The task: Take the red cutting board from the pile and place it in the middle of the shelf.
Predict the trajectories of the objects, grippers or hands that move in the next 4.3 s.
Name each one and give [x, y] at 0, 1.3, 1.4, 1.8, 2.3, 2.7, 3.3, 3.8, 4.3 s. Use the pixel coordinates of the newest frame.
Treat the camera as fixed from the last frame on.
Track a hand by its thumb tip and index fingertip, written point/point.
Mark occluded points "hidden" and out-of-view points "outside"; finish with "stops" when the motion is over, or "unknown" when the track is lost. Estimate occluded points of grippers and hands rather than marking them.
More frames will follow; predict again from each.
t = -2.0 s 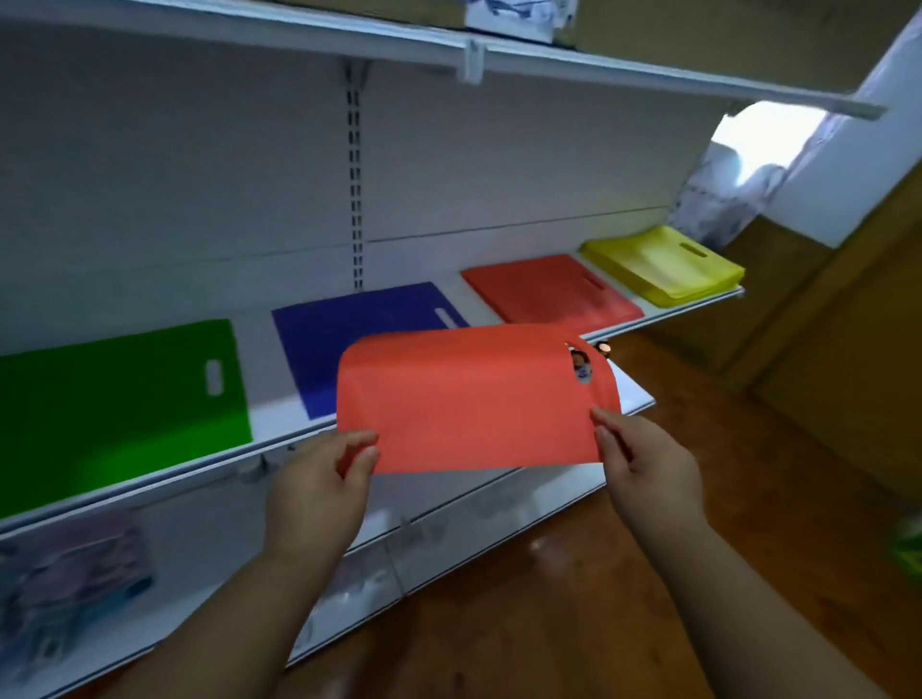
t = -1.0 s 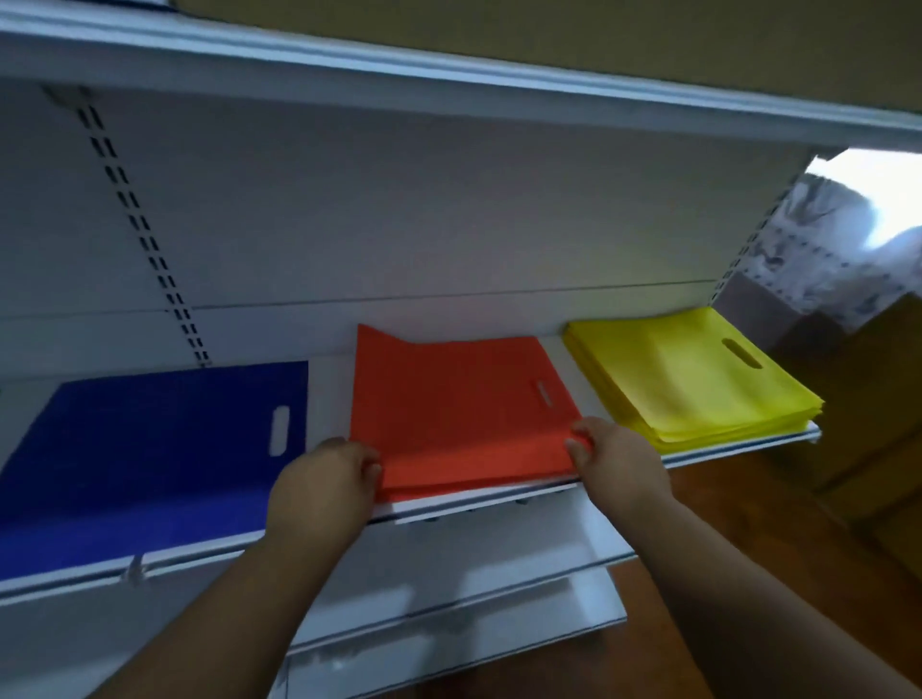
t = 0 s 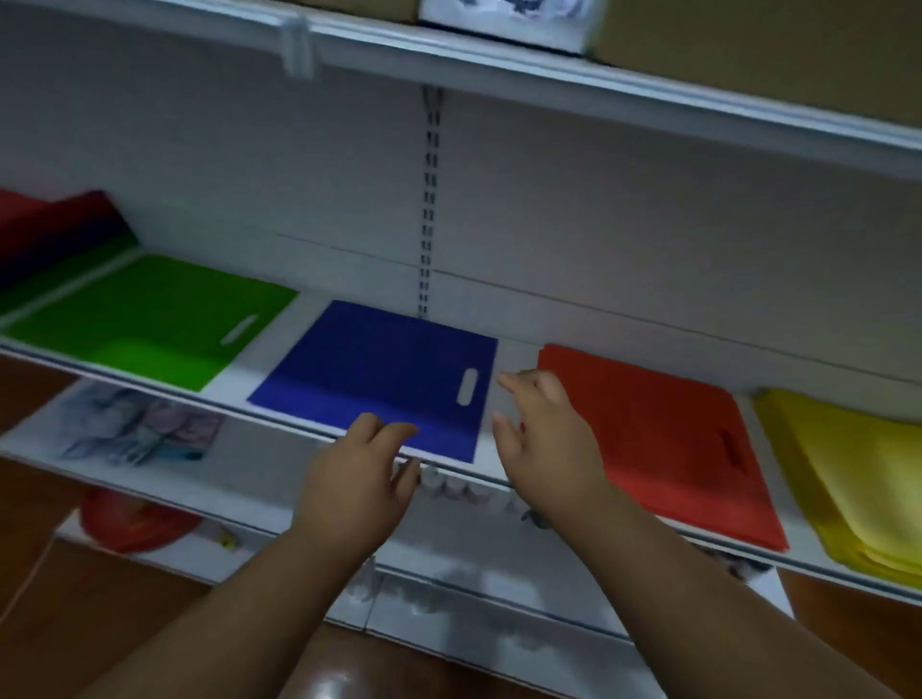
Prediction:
red flat bag with handle slot: [36, 219] outside outside outside [141, 312] [405, 405] [599, 405] [622, 428] [611, 416]
left hand: [412, 464]/[411, 429] outside outside outside outside/[2, 324] [235, 427]/[254, 409] [478, 414]/[488, 399] [561, 445]/[561, 426] [541, 470]/[530, 446]
right hand: [496, 417]/[496, 376] outside outside outside [124, 406]/[153, 378] [434, 563]/[462, 536] [708, 520]/[735, 498] [759, 494]/[759, 485] [686, 464]/[686, 450]

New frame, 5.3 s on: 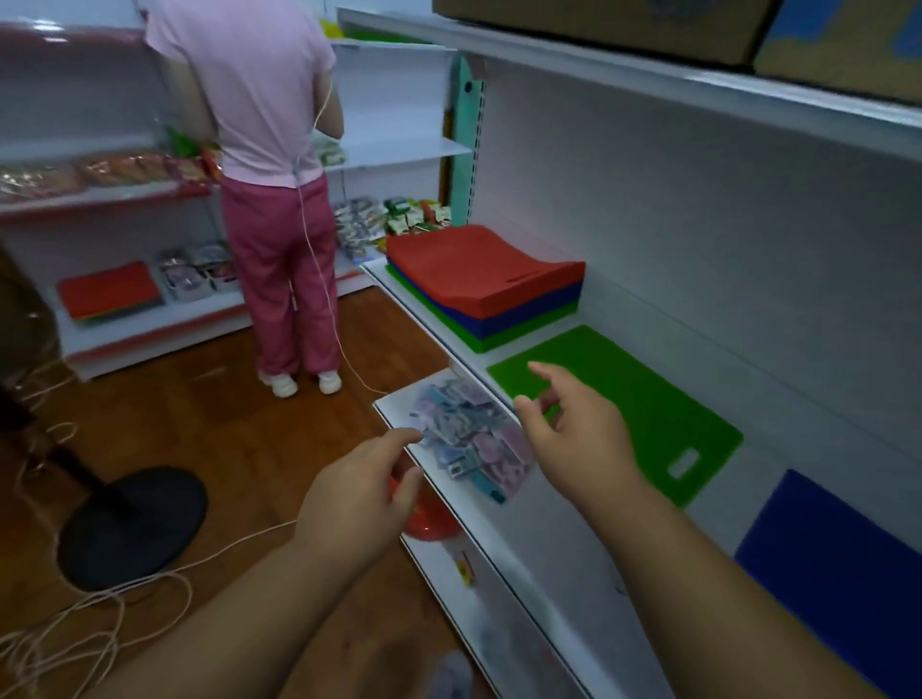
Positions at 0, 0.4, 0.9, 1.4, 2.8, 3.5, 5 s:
red flat bag with handle slot: [478, 265] [478, 265] [490, 317] [582, 356] outside outside hidden
left hand: [425, 466]/[426, 426] [392, 362]/[393, 332] [387, 274]/[384, 263] [427, 315]/[438, 307] outside outside [410, 375]/[403, 332]
right hand: [519, 396]/[529, 357] [462, 301]/[483, 247] [491, 305]/[491, 305] [553, 375]/[572, 351] unknown

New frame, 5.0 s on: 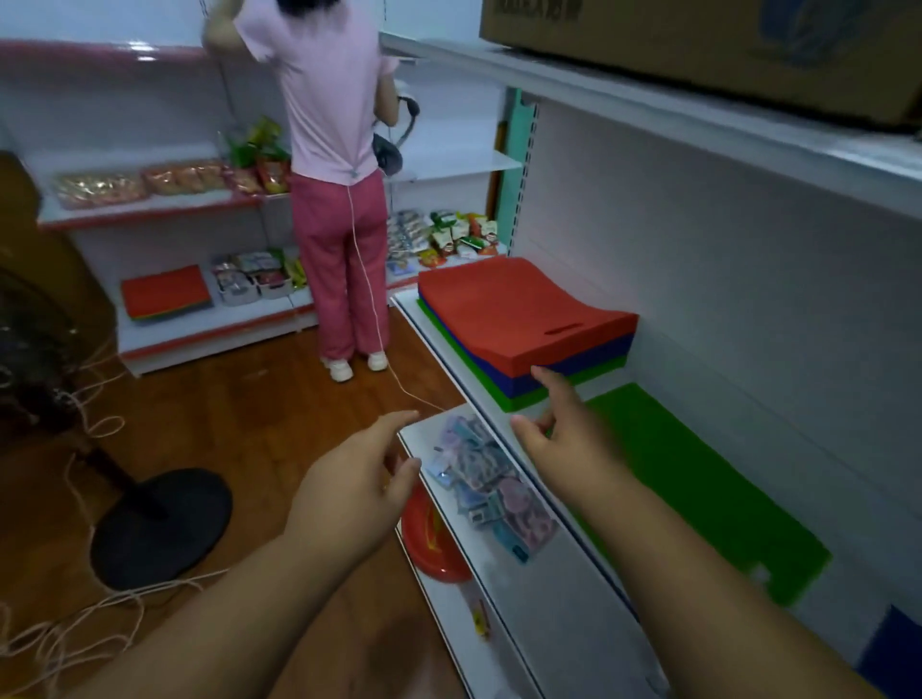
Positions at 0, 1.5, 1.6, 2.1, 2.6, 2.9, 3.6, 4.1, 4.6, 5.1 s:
red flat bag with handle slot: [519, 310] [743, 613] outside outside outside outside outside stops
red flat bag with handle slot: hidden [535, 325] [535, 325] [535, 325] [535, 325] [535, 325] [535, 325] [535, 325] [535, 325] [485, 290]
left hand: [421, 454]/[418, 401] [552, 513]/[572, 499] [615, 618]/[640, 603] outside outside outside outside outside [420, 479]/[418, 424] [419, 358]/[424, 331]
right hand: [515, 413]/[535, 360] outside outside unknown

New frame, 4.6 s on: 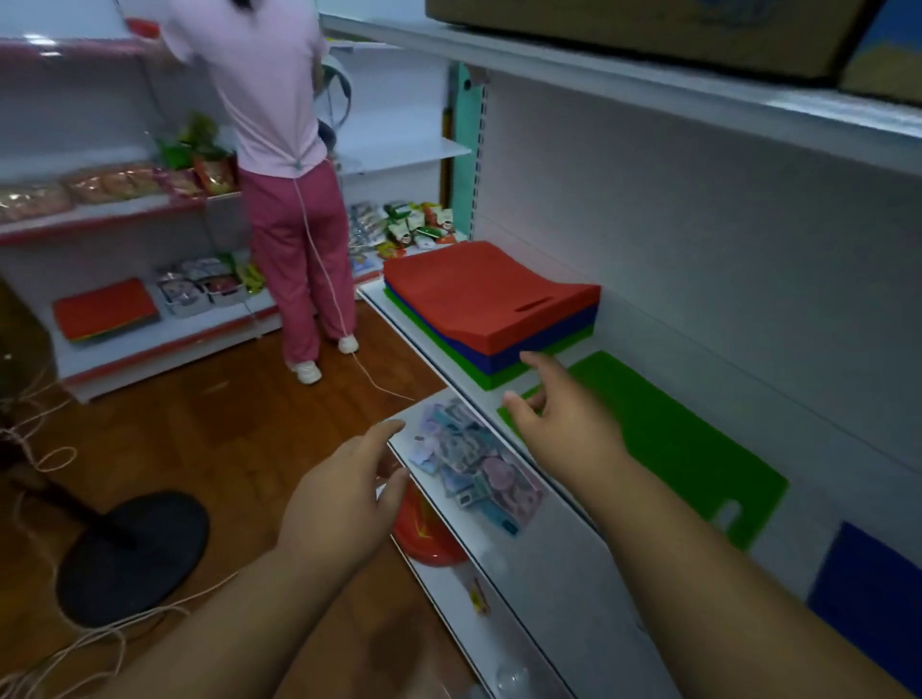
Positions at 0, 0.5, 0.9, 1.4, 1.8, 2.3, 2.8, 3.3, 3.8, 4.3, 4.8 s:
red flat bag with handle slot: [486, 291] [454, 277] [460, 314] [666, 525] outside outside outside outside outside stops
left hand: [411, 464]/[403, 410] [394, 348]/[396, 321] [382, 327]/[386, 316] [511, 472]/[525, 466] outside outside outside outside outside [465, 692]/[465, 625] [368, 422]/[363, 385]
right hand: [506, 392]/[522, 346] [460, 327]/[476, 336] [493, 381]/[514, 360] outside unknown

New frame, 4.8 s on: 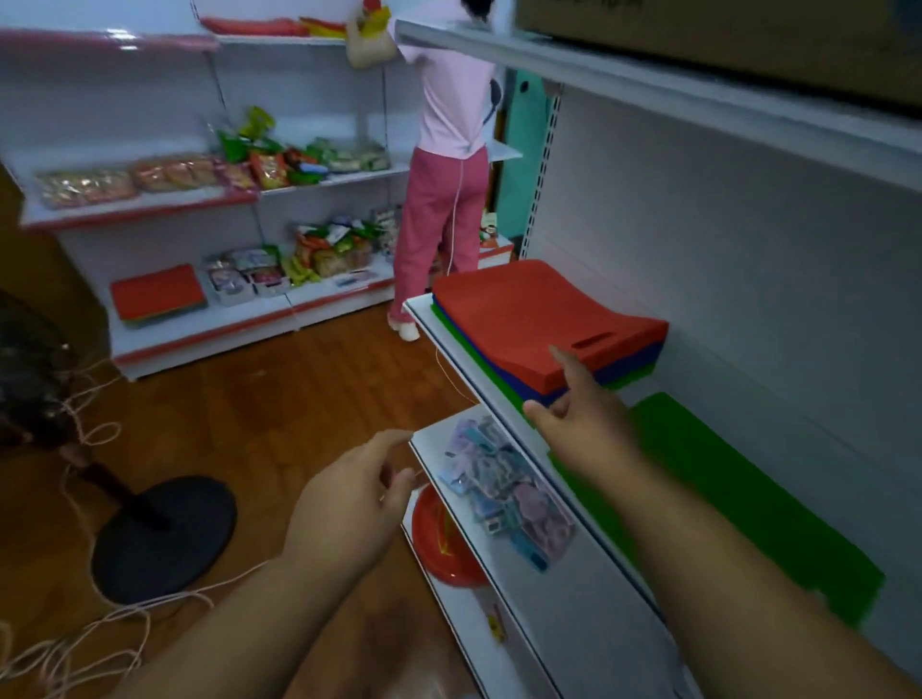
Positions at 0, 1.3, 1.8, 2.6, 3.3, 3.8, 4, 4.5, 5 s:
red flat bag with handle slot: [540, 317] outside outside outside outside stops
red flat bag with handle slot: hidden [541, 317] [541, 317] [541, 317] [541, 317] [541, 317] [541, 317] [541, 317] [511, 326]
left hand: [416, 464]/[414, 421] [616, 577]/[639, 579] outside outside outside outside outside [470, 447]/[473, 398] [435, 326]/[437, 314]
right hand: [526, 399]/[551, 340] outside unknown

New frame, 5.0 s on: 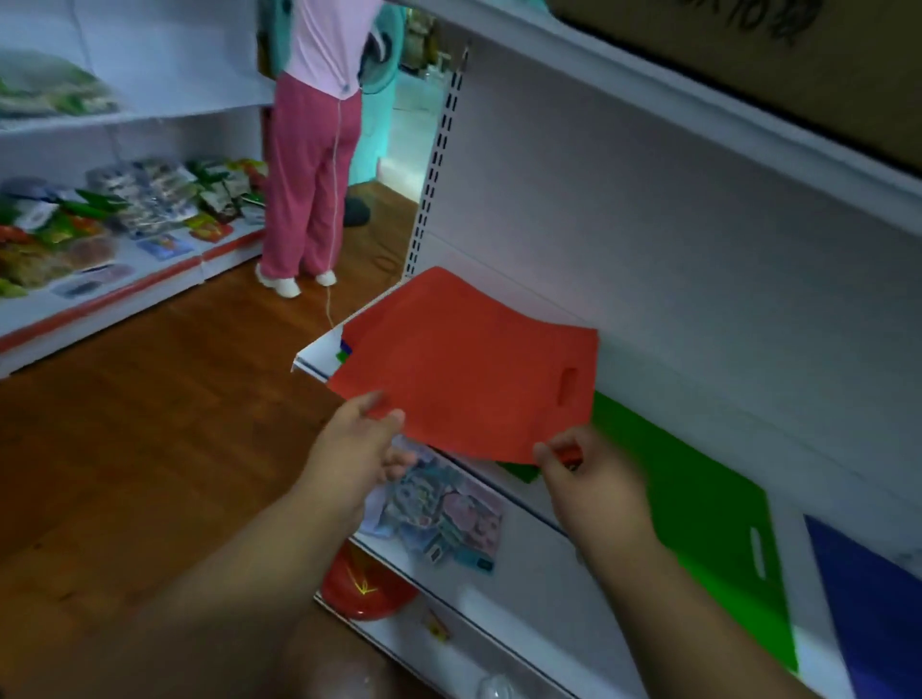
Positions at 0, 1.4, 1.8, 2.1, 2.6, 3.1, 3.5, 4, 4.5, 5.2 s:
red flat bag with handle slot: [468, 375] outside outside outside outside outside stops
red flat bag with handle slot: [375, 317] [375, 317] [375, 317] [375, 317] [375, 317] [375, 317] [375, 317] [375, 317] [454, 368] [752, 574]
left hand: [399, 411]/[384, 388] outside outside outside outside outside outside [602, 696]/[581, 614] [460, 467]/[443, 420] [698, 617]/[698, 592]
right hand: [538, 445]/[547, 460] outside outside outside outside outside outside [664, 560]/[654, 481] [551, 448]/[552, 454] outside

